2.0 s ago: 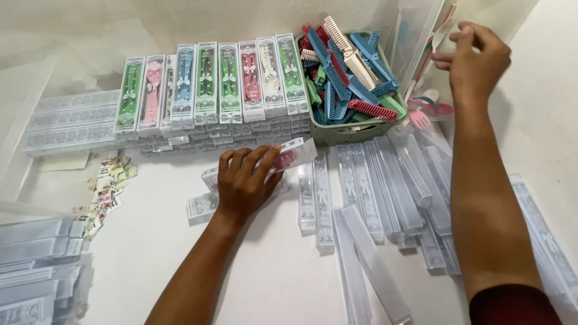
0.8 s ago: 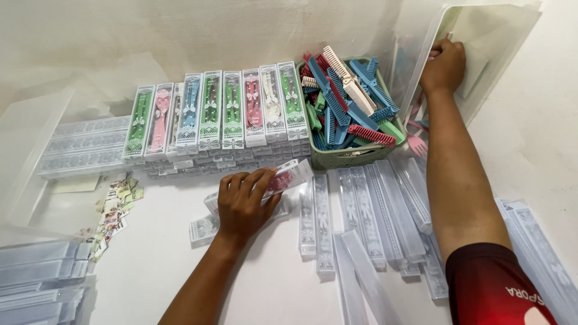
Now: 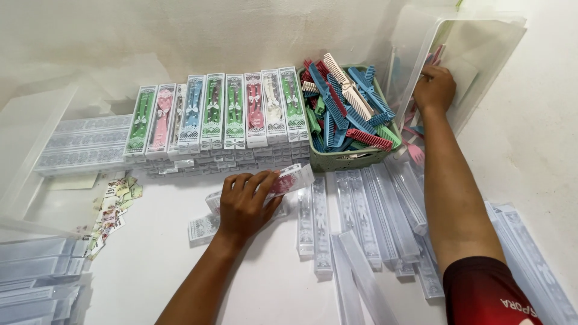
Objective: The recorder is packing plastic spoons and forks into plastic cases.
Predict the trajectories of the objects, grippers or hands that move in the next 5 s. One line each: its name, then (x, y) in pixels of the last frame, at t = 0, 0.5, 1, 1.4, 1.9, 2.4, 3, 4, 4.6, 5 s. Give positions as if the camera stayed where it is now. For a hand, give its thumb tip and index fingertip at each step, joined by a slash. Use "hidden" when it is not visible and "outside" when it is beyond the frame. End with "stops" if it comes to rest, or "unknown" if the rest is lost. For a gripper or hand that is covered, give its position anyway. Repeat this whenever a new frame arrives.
pink plastic chopstick: hidden (438, 52) (454, 64) (490, 93) (354, 157) (350, 160) (356, 159) hidden hidden hidden
right hand: (427, 77)/(420, 68) (420, 72)/(426, 65) (459, 60)/(467, 60) (520, 105)/outside (375, 152)/(403, 139) (364, 158)/(386, 142) (370, 159)/(391, 131) (333, 169)/(319, 167) (441, 75)/(434, 75) (418, 74)/(419, 73)

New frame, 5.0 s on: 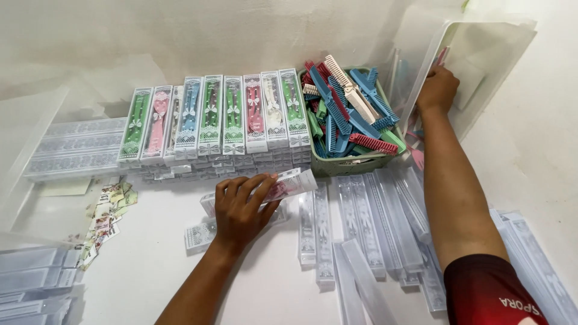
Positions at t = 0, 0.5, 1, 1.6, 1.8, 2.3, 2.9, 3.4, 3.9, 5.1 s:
clear plastic cutlery case: (258, 192) (256, 192) (256, 197) (253, 195) (256, 193) (256, 194) (258, 195) (258, 193) (259, 193) (155, 120)
pink plastic chopstick: (443, 57) (448, 67) (409, 140) (343, 166) hidden hidden hidden hidden hidden hidden
left hand: (279, 194)/(273, 176) (278, 194)/(271, 174) (284, 199)/(272, 176) (281, 196)/(269, 174) (281, 195)/(270, 175) (281, 195)/(271, 175) (285, 196)/(278, 177) (282, 195)/(277, 175) (290, 202)/(288, 179) (162, 156)/(154, 142)
right hand: (423, 75)/(424, 73) (450, 61)/(460, 66) (426, 138)/(476, 129) (358, 163)/(374, 146) (323, 185)/(324, 175) (329, 179)/(321, 175) (328, 180)/(312, 182) (323, 185)/(322, 176) (320, 197)/(316, 174) (336, 177)/(327, 167)

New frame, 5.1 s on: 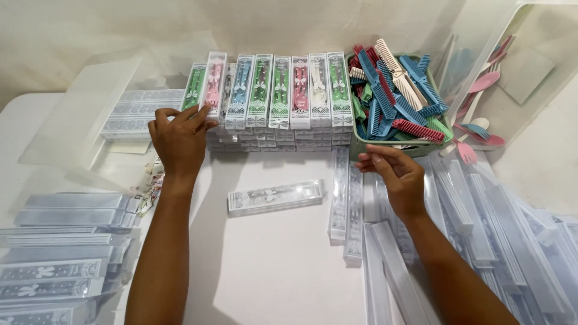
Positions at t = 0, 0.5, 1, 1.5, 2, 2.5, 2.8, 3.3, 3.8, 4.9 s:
clear plastic cutlery case: (275, 197) (275, 197) (276, 193) (296, 166) (295, 171) (302, 166) (302, 173) stops
left hand: (215, 121)/(209, 107) (227, 130)/(220, 109) (301, 205)/(294, 176) (324, 174)/(318, 150) (322, 174)/(315, 153) (323, 174)/(320, 158) (316, 177)/(306, 174) (324, 177)/(316, 158) (328, 179)/(321, 155) (328, 179)/(321, 155)
right hand: (377, 157)/(369, 147) (382, 154)/(374, 145) (385, 149)/(376, 141) (353, 169)/(354, 153) (352, 175)/(348, 156) (351, 172)/(359, 162) (355, 175)/(357, 173) (346, 176)/(354, 165) (349, 179)/(357, 177) (356, 178)/(352, 169)

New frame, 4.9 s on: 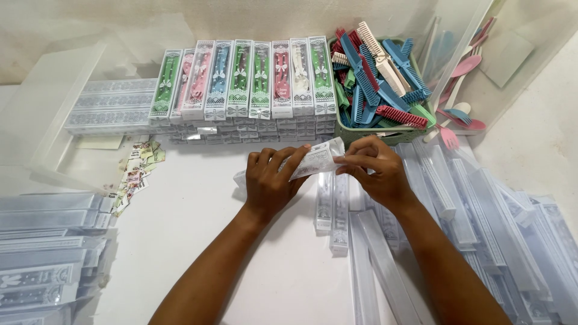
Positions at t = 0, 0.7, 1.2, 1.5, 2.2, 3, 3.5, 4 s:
pink plastic spoon: (452, 79) (452, 79) (454, 73) (461, 68) (511, 83) (405, 123) (410, 125) (413, 128)
left hand: (313, 169)/(305, 145) (311, 168)/(304, 145) (300, 166)/(305, 141) (301, 160)/(304, 139) (310, 166)/(306, 144) stops
right hand: (342, 168)/(337, 158) (399, 132)/(390, 119) (465, 64)/(473, 71) (467, 66)/(485, 65) (553, 75)/(572, 73) (435, 111)/(457, 107) (444, 111)/(470, 111) (435, 114)/(460, 111)

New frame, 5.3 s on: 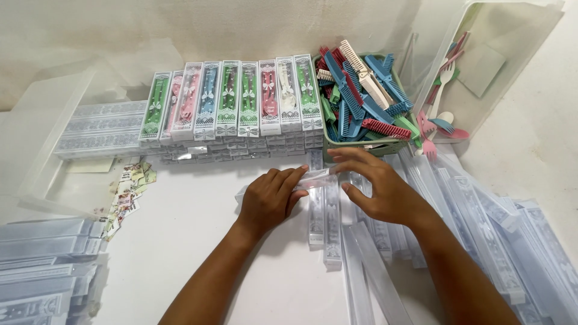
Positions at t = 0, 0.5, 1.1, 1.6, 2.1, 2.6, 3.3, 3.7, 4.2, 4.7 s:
clear plastic cutlery case: (289, 185) (301, 170) (294, 163) (293, 163) (291, 163) (291, 164) (295, 167) stops
pink plastic spoon: (300, 183) (301, 175) (293, 168) (292, 167) (291, 167) (290, 168) hidden hidden hidden hidden
pink plastic fork: (431, 152) (431, 152) (429, 148) (464, 109) (435, 98) (388, 132) (357, 149) (309, 166) hidden hidden
left hand: (309, 192)/(304, 165) (299, 177)/(295, 158) (291, 179)/(287, 150) (287, 178)/(285, 147) (286, 179)/(282, 148) (286, 180)/(283, 150) (288, 181)/(290, 152) stops
right hand: (342, 190)/(332, 178) (364, 162)/(361, 150) (423, 139)/(450, 146) (468, 112)/(472, 122) (454, 128)/(453, 114) (413, 129)/(408, 114) (378, 145)/(385, 129) (346, 148)/(346, 151) (336, 146)/(337, 138) (333, 150)/(341, 127)

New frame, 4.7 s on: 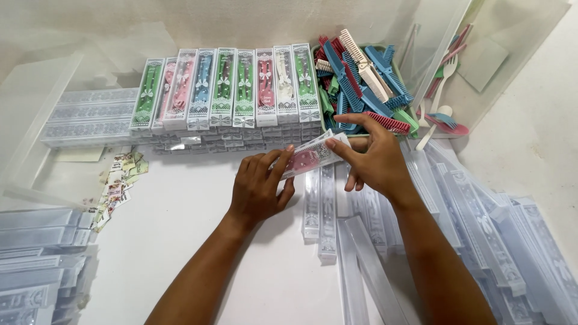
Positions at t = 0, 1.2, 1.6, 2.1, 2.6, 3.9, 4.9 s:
pink plastic chopstick: hidden hidden (466, 32) (463, 33) (483, 62) (380, 118) hidden
left hand: (288, 176)/(289, 147) (287, 174)/(288, 146) (287, 175)/(287, 147) (288, 174)/(288, 147) (287, 176)/(287, 149) (281, 172)/(277, 148) (282, 172)/(275, 147)
right hand: (331, 143)/(339, 120) (455, 70)/(464, 54) (455, 74)/(463, 46) (457, 57)/(457, 52) (504, 48)/(510, 44) (412, 93)/(430, 85) (414, 86)/(404, 90)

